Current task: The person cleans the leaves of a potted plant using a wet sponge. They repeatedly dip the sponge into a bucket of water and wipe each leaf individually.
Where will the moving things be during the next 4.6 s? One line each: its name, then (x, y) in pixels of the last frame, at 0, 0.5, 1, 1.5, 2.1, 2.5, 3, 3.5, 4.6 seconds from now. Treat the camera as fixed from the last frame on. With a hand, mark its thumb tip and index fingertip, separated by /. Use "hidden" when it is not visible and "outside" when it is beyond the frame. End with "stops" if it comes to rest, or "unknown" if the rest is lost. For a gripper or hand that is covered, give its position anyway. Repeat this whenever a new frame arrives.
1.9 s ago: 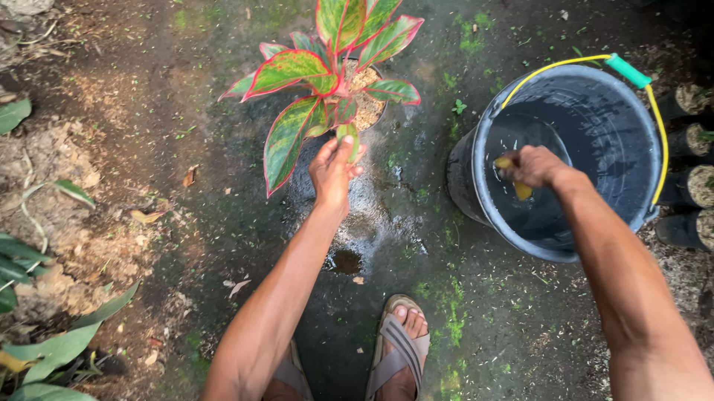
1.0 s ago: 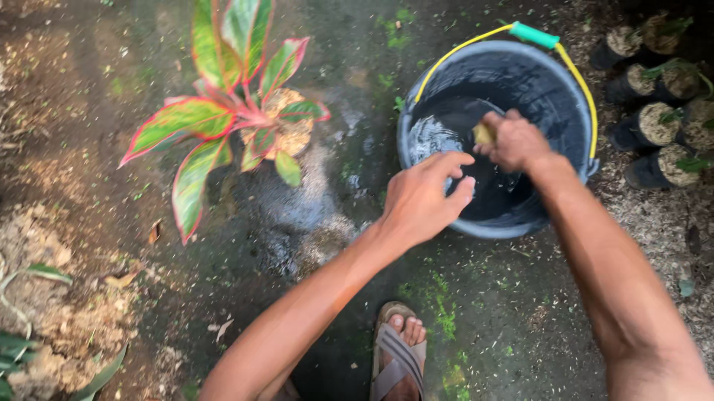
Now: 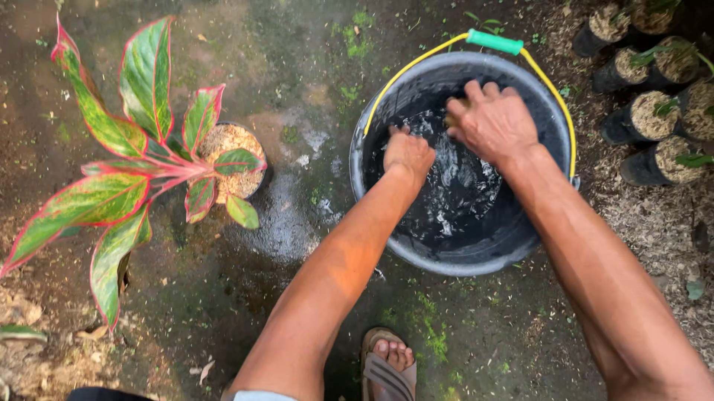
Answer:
yellow sponge: (454, 114) (464, 125) (475, 138) (487, 153) (286, 226) (241, 214) (197, 199) (211, 205) (206, 241)
left hand: (420, 160)/(420, 150) (407, 202)/(407, 194) (437, 155)/(437, 153) (424, 156)/(423, 156) (249, 236)/(260, 223) (232, 210)/(240, 196) (240, 195)/(231, 174) (219, 201)/(226, 177) (213, 203)/(225, 175)
right hand: (452, 130)/(460, 109) (493, 191)/(497, 186) (471, 138)/(476, 143) (484, 132)/(488, 125) (251, 204)/(267, 210) (231, 210)/(238, 203) (198, 209)/(186, 188) (221, 210)/(217, 197) (217, 244)/(210, 237)

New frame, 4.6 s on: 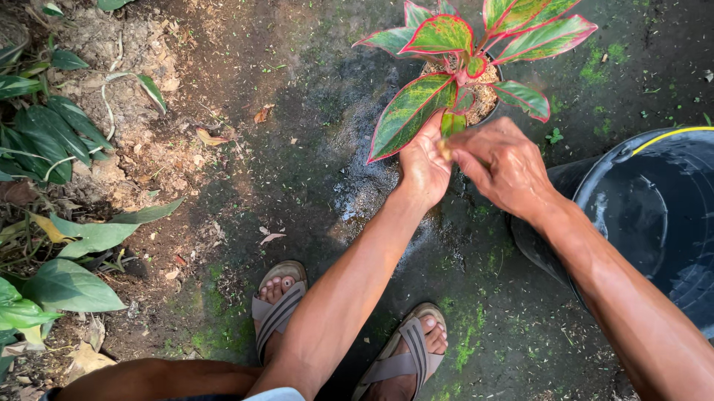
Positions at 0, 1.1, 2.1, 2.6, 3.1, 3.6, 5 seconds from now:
yellow sponge: (445, 148) (473, 117) (440, 125) (455, 153) (447, 149) (442, 83) (460, 144)
left hand: (426, 117)/(450, 102) (446, 110)/(442, 107) (407, 108)/(445, 103) (418, 117)/(431, 116) (419, 111)/(418, 101) (432, 102)/(434, 90) (440, 109)/(440, 99)
right hand: (456, 158)/(452, 147) (478, 97)/(471, 106) (446, 138)/(445, 123) (471, 155)/(466, 147) (461, 150)/(458, 143) (449, 86)/(450, 71) (474, 145)/(469, 136)

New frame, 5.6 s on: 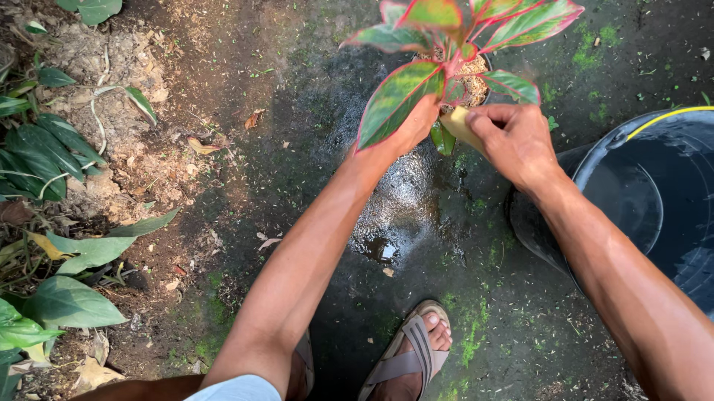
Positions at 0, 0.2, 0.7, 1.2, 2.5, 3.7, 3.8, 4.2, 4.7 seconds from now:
yellow sponge: (461, 127) (462, 123) (454, 113) hidden (501, 178) (446, 95) (460, 88) (460, 87) (448, 106)
left hand: (438, 102)/(444, 84) (434, 97)/(434, 92) (442, 79)/(433, 90) (422, 96)/(434, 92) (281, 40)/(328, 54) (448, 115)/(452, 103) (433, 129)/(436, 102) (441, 117)/(445, 95) (433, 106)/(444, 91)
right hand: (475, 120)/(473, 118) (470, 96)/(461, 110) (459, 81)/(453, 90) (443, 98)/(443, 99) (510, 161)/(497, 163) (459, 115)/(449, 89) (474, 99)/(464, 75) (475, 104)/(467, 80) (460, 124)/(452, 104)

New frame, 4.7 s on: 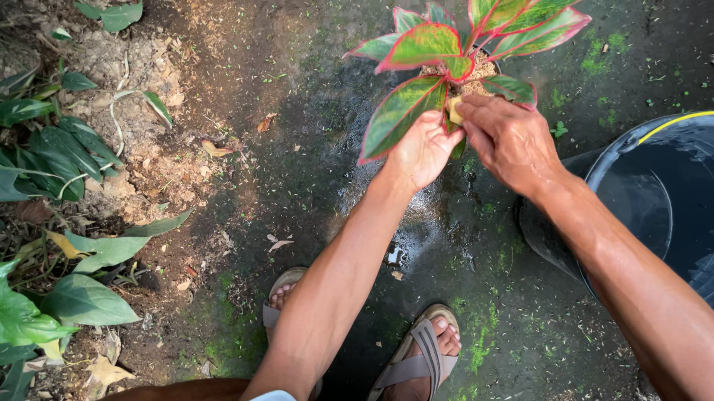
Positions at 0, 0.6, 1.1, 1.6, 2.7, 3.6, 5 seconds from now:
yellow sponge: (455, 109) (463, 146) (491, 141) (477, 121) (476, 149) (616, 80) (473, 91)
left hand: (440, 109)/(452, 94) (451, 104)/(460, 86) (468, 141)/(458, 102) (466, 113)/(464, 89) (452, 90)/(463, 100) (525, 89)/(520, 91) (466, 129)/(468, 107)
right hand: (467, 126)/(459, 107) (485, 145)/(475, 135) (503, 133)/(500, 126) (486, 91)/(472, 93) (479, 116)/(459, 117) (657, 49)/(627, 52) (489, 110)/(482, 80)

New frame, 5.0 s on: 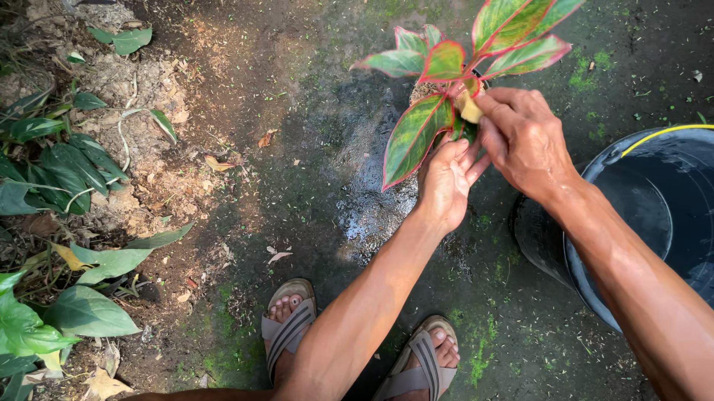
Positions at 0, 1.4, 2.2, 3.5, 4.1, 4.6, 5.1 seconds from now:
yellow sponge: (470, 107) (513, 112) (512, 114) (483, 127) (509, 130) (639, 227) (643, 237)
left hand: (463, 143)/(465, 122) (515, 150)/(495, 153) (486, 117)/(486, 71) (455, 77)/(491, 82) (449, 73)/(486, 84) (459, 224)/(449, 226) (378, 95)/(407, 125)
right hand: (485, 124)/(478, 96) (518, 94)/(498, 95) (519, 88)/(495, 87) (493, 108)/(489, 105) (533, 98)/(506, 105) (639, 241)/(635, 214) (634, 248)/(638, 238)

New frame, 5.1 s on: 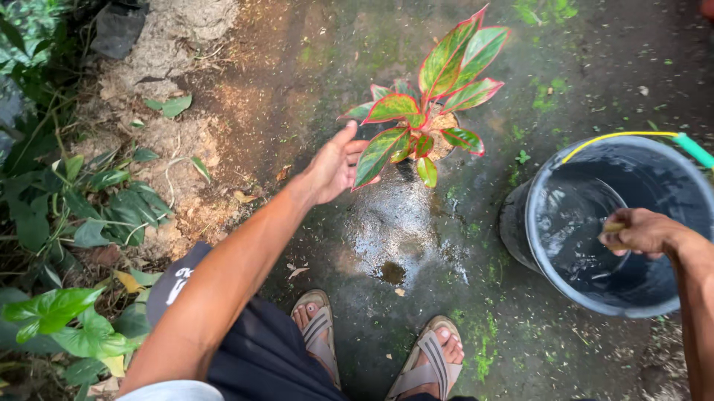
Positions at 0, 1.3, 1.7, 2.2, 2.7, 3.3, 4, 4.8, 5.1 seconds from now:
yellow sponge: (612, 231) (415, 137) (410, 132) (389, 169) (383, 186) (495, 185) (422, 135) (410, 133) (392, 153)
left hand: (354, 127)/(381, 148) (417, 167)/(424, 135) (414, 169)/(422, 138) (361, 127)/(417, 128) (355, 125)/(410, 125) (421, 160)/(423, 139) (401, 143)/(416, 128) (408, 147)/(416, 125) (380, 129)/(407, 127)
right hand: (605, 241)/(610, 233) (424, 146)/(416, 130) (425, 138)/(415, 123) (407, 179)/(392, 168) (393, 191)/(381, 178) (496, 168)/(487, 160) (431, 136)/(431, 124) (419, 142)/(417, 129) (405, 159)/(400, 149)

